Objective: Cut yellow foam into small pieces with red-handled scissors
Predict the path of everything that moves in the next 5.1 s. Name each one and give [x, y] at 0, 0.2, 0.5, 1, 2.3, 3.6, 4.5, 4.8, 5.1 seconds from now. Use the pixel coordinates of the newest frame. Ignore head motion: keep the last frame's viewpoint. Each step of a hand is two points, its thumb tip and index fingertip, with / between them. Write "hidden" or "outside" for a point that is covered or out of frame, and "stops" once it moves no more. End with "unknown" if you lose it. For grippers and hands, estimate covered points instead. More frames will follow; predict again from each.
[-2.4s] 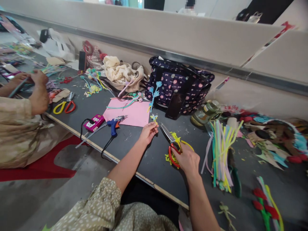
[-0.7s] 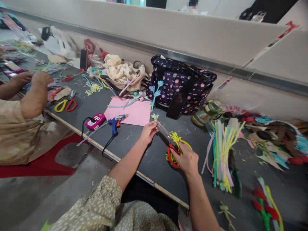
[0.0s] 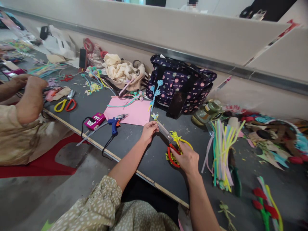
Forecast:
scissors with red and yellow handles: [173, 142] [173, 142] [173, 143] [173, 142] [173, 142] [181, 138] [176, 140] [178, 139] [178, 139]
left hand: [160, 124]/[158, 125] [160, 125]/[158, 126] [160, 125]/[158, 126] [160, 125]/[158, 126] [157, 123]/[156, 122] [167, 129]/[168, 127] [160, 128]/[163, 120] [158, 126]/[160, 122] [164, 130]/[163, 122]
right hand: [172, 149]/[177, 141] [173, 148]/[177, 141] [173, 149]/[177, 141] [174, 148]/[177, 142] [172, 147]/[176, 141] [180, 142]/[184, 138] [176, 145]/[181, 140] [178, 144]/[182, 141] [178, 144]/[183, 140]

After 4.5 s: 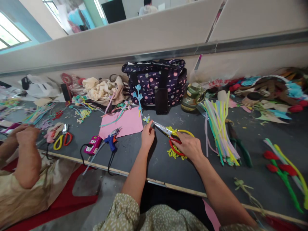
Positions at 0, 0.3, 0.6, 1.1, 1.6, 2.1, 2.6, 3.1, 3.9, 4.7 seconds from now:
scissors with red and yellow handles: [172, 135] [174, 134] [174, 133] [174, 133] [175, 133] [171, 134] [162, 135] [160, 137] [165, 132] [171, 127]
left hand: [154, 130]/[153, 121] [152, 128]/[153, 123] [158, 129]/[155, 123] [149, 128]/[149, 123] [156, 123]/[156, 119] [161, 131]/[162, 131] [163, 133]/[162, 131] [160, 135]/[157, 135] [165, 133]/[162, 131] unknown
right hand: [173, 141]/[177, 133] [175, 138]/[179, 133] [175, 138]/[179, 133] [174, 138]/[179, 135] [175, 138]/[178, 132] [173, 140]/[176, 134] [165, 137]/[168, 138] [167, 138]/[169, 139] [169, 139]/[168, 125] [178, 130]/[170, 123]

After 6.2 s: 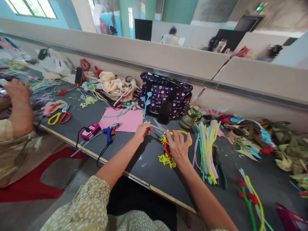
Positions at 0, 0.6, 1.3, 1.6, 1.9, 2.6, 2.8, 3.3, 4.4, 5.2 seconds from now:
scissors with red and yellow handles: [168, 136] [168, 135] [167, 136] [166, 137] [167, 136] [168, 136] [169, 136] [173, 139] [180, 138] [173, 142]
left hand: [151, 126]/[151, 128] [151, 126]/[150, 127] [150, 127]/[150, 128] [150, 126]/[148, 128] [148, 124]/[150, 127] [147, 119]/[149, 127] [155, 125]/[151, 128] [158, 128]/[155, 130] [168, 150]/[171, 151] [157, 127]/[155, 126]
right hand: [172, 140]/[168, 132] [171, 140]/[167, 131] [171, 141]/[167, 132] [170, 142]/[166, 133] [171, 140]/[167, 132] [171, 141]/[167, 132] [174, 142]/[169, 132] [178, 147]/[178, 132] [178, 143]/[179, 139] [173, 147]/[176, 140]

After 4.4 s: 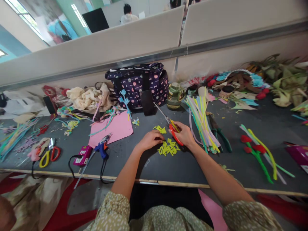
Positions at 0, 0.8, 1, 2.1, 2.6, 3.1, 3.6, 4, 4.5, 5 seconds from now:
scissors with red and yellow handles: [171, 124] [166, 131] [165, 132] [164, 133] stops
left hand: [163, 142]/[166, 141] [143, 124]/[142, 124] [142, 124]/[141, 123] [142, 125]/[142, 126] stops
right hand: [170, 131]/[171, 126] [168, 137]/[168, 127] [168, 138]/[167, 129] [168, 140]/[167, 131] [167, 139]/[167, 131] [166, 139]/[167, 132] stops

